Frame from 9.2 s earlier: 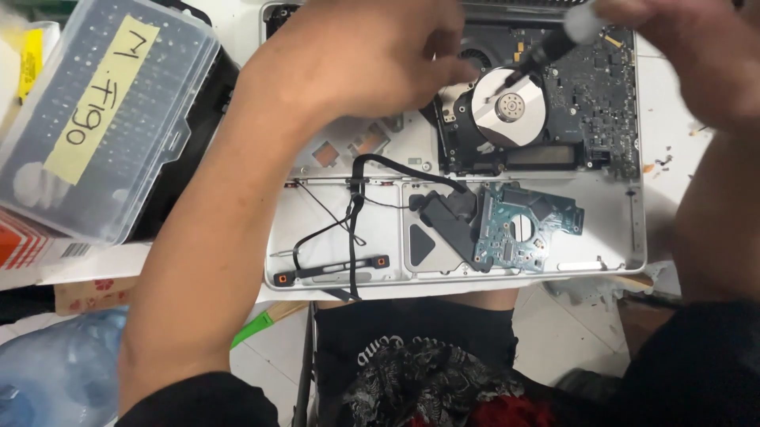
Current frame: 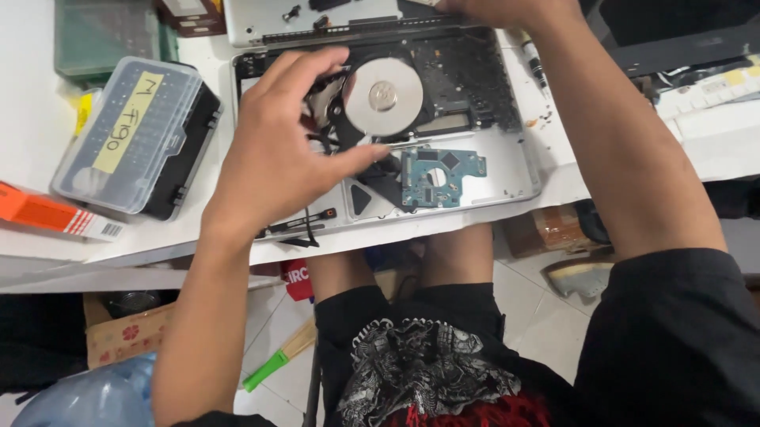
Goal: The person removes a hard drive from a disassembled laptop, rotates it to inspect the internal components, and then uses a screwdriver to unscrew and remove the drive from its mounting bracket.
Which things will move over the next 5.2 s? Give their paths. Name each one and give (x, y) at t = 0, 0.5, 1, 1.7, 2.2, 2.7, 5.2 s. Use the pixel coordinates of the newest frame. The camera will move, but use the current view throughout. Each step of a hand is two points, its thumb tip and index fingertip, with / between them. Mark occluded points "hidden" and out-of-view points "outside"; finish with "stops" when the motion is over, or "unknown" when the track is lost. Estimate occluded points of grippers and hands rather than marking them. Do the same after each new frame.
open hard drive with exposed platter: (370, 102) (371, 214) (415, 258) (430, 326) (433, 353) (427, 350) (368, 81)
silver hard drive cover with label: hidden hidden (608, 122) (628, 269) (624, 367) (608, 377) (454, 82)
left hand: (382, 149)/(348, 57) (362, 227)/(329, 177) (410, 269)/(393, 219) (426, 344)/(410, 294) (423, 374)/(415, 307) (417, 369)/(404, 302) (353, 72)/(334, 66)

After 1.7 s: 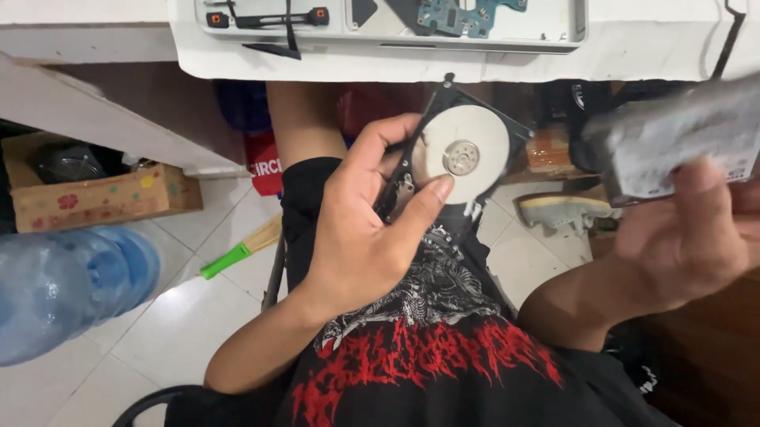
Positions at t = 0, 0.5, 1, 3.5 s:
open hard drive with exposed platter: (454, 166) (464, 184) (457, 179) outside
silver hard drive cover with label: (679, 145) (653, 243) (633, 253) outside
left hand: (447, 184)/(432, 127) (451, 202)/(445, 131) (444, 196)/(432, 122) outside
right hand: (698, 167)/(704, 159) (599, 183)/(562, 184) (689, 307)/(685, 258) unknown

